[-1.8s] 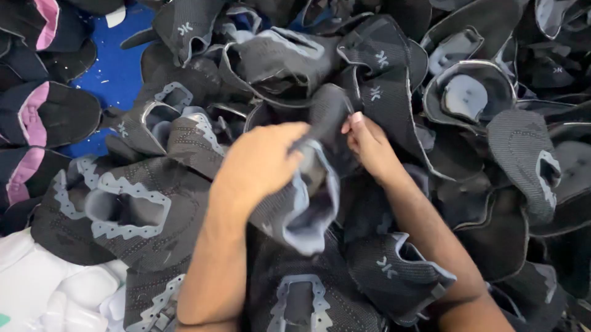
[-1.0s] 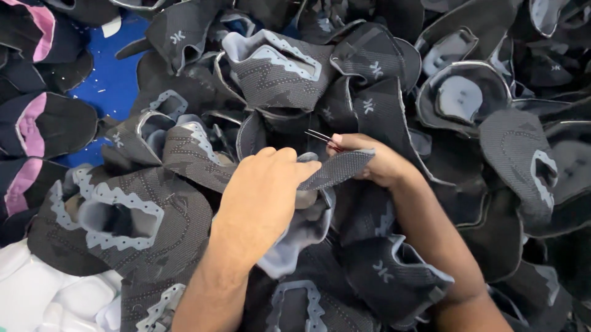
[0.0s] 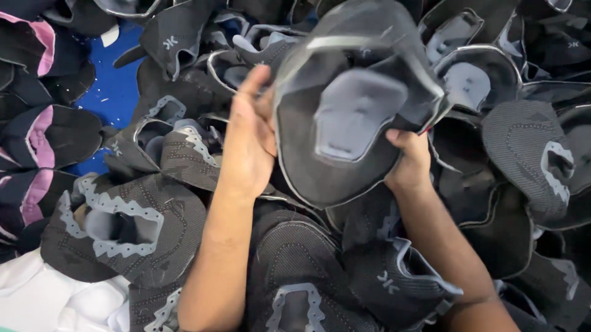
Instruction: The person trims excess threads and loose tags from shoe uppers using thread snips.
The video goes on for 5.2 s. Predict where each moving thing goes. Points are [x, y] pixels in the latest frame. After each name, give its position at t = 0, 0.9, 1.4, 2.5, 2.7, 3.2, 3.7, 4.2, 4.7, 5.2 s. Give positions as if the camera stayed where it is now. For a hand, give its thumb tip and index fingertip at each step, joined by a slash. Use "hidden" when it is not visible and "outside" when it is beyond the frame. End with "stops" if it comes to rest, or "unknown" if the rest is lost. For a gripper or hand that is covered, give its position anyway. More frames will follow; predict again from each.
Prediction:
black and grey knit shoe upper: [353, 106] [325, 107] [326, 105] [328, 104] [330, 104] [307, 106] [327, 108] [316, 105] [326, 107] [285, 98]
red-handled thread snips: [427, 127] [375, 133] [348, 135] [355, 132] [353, 134] [352, 135] [345, 144] [350, 136] [349, 136] [321, 197]
left hand: [237, 102]/[251, 69] [307, 118]/[304, 112] [298, 114]/[303, 114] [297, 114]/[304, 111] [306, 120]/[310, 117] [273, 104]/[276, 92] [302, 120]/[306, 112] [287, 112]/[294, 104] [302, 120]/[308, 112] [266, 108]/[264, 95]
right hand: [393, 137]/[387, 94] [354, 166]/[361, 151] [337, 142]/[358, 140] [341, 136]/[360, 137] [339, 141]/[358, 144] [338, 141]/[358, 145] [332, 152]/[355, 152] [339, 144]/[355, 149] [349, 145]/[356, 159] [321, 200]/[332, 195]

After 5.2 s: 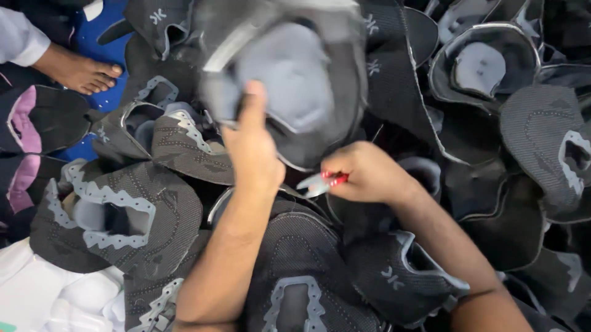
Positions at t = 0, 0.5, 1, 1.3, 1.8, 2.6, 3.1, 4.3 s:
black and grey knit shoe upper: [286, 74] [306, 75] [283, 73] [286, 73] [291, 76] [321, 81] [311, 66] [314, 92]
red-handled thread snips: [325, 182] [411, 109] [364, 115] [350, 123] [356, 122] [344, 133] [377, 130] [394, 130]
left hand: [266, 85]/[263, 71] [273, 107]/[284, 81] [276, 88]/[271, 73] [284, 91]/[276, 74] [286, 92]/[284, 77] [302, 100]/[307, 83] [317, 111]/[317, 92] [249, 119]/[328, 101]
right hand: [325, 186]/[337, 180] [379, 108]/[378, 96] [357, 123]/[368, 121] [336, 134]/[356, 121] [346, 129]/[362, 129] [343, 141]/[356, 144] [345, 132]/[347, 131] [369, 129]/[376, 136]

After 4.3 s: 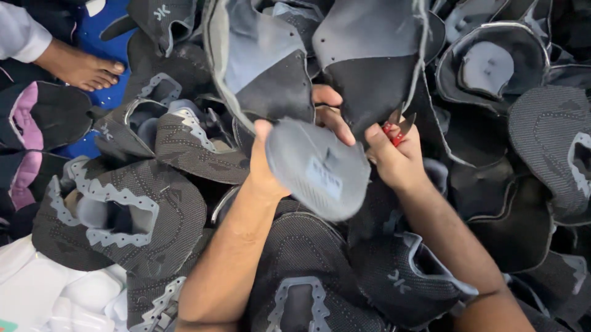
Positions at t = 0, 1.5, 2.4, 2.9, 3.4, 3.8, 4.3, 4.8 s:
black and grey knit shoe upper: [319, 92] [286, 73] [272, 68] [251, 62] [261, 64] [266, 66] [323, 77] [322, 76]
red-handled thread snips: [397, 131] [357, 120] [359, 118] [362, 114] [362, 118] [360, 118] [350, 142] [358, 123]
left hand: [255, 119]/[334, 101] [323, 117]/[301, 81] [308, 109]/[284, 69] [298, 102]/[268, 63] [305, 107]/[284, 70] [307, 108]/[291, 72] [307, 99]/[297, 75] [306, 99]/[290, 70]
right hand: [372, 130]/[379, 137] [344, 128]/[364, 124] [345, 129]/[366, 129] [350, 123]/[367, 119] [345, 125]/[364, 113] [345, 126]/[363, 115] [334, 156]/[359, 144] [354, 132]/[372, 141]

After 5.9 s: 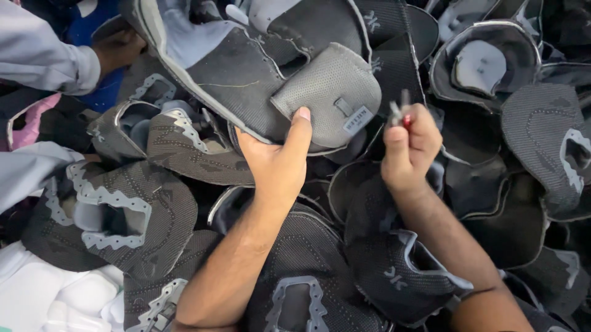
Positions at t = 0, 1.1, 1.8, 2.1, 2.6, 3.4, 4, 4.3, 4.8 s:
black and grey knit shoe upper: [268, 69] [341, 82] [339, 70] [332, 69] [331, 71] [320, 67] [325, 63] [323, 60] [328, 112]
red-handled thread snips: [402, 115] [417, 123] [413, 123] [409, 119] [406, 117] [402, 117] [400, 120] [404, 122] [434, 121]
left hand: [303, 113]/[272, 90] [264, 107]/[253, 60] [276, 94]/[260, 62] [271, 103]/[255, 57] [273, 104]/[257, 61] [270, 102]/[257, 62] [267, 109]/[253, 72] [263, 101]/[260, 87] [220, 78]/[240, 56]
right hand: [393, 127]/[395, 134] [385, 113]/[387, 134] [386, 115]/[384, 134] [382, 114]/[379, 128] [379, 116]/[379, 134] [375, 114]/[379, 129] [373, 115]/[374, 130] [376, 113]/[374, 126] [390, 110]/[400, 86]

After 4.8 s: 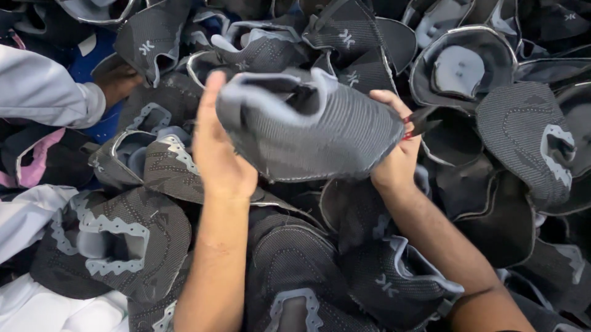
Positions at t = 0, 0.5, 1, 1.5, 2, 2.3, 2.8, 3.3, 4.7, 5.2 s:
black and grey knit shoe upper: [309, 124] [328, 137] [235, 87] [255, 106] [248, 116] [275, 131] [271, 122] [239, 109] [216, 92] [208, 167]
red-handled thread snips: [413, 124] [393, 133] [367, 151] [391, 125] [327, 144] [328, 146] [367, 131] [325, 153] [339, 122] [343, 136]
left hand: [204, 104]/[221, 82] [337, 184]/[297, 178] [271, 126]/[230, 90] [262, 121]/[236, 94] [225, 113]/[211, 99] [248, 117]/[245, 105] [262, 126]/[245, 107] [240, 129]/[216, 110] [271, 158]/[244, 124] [274, 151]/[261, 131]
right hand: [370, 117]/[377, 93] [370, 123]/[366, 108] [340, 161]/[338, 117] [369, 118]/[359, 126] [333, 147]/[330, 156] [321, 156]/[331, 146] [373, 144]/[360, 146] [336, 155]/[325, 170] [357, 130]/[344, 147] [341, 144]/[343, 143]

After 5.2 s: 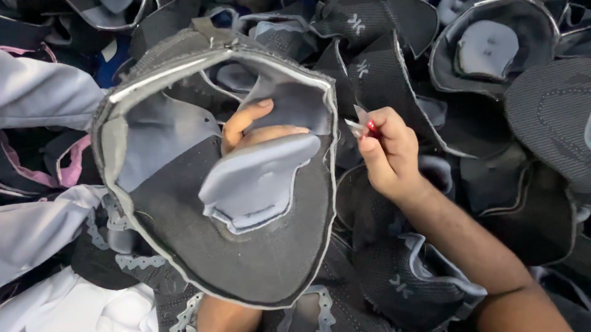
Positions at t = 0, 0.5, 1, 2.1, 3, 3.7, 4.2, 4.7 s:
black and grey knit shoe upper: [226, 166] [224, 164] [236, 168] [307, 117] [335, 98] [335, 92] [318, 103] [324, 139]
red-handled thread snips: [365, 126] [360, 130] [384, 129] [407, 110] [422, 113] [417, 118] [407, 132] [441, 191]
left hand: [292, 147]/[277, 127] [302, 148]/[300, 141] [321, 147]/[311, 144] [230, 111]/[275, 87] [251, 113]/[273, 103] [261, 114]/[251, 110] [204, 117]/[221, 114] [247, 117]/[253, 115]
right hand: [362, 136]/[365, 134] [352, 143]/[364, 136] [380, 145]/[380, 133] [370, 116]/[363, 103] [391, 109]/[401, 117] [386, 111]/[394, 120] [374, 131]/[379, 125] [427, 195]/[410, 154]

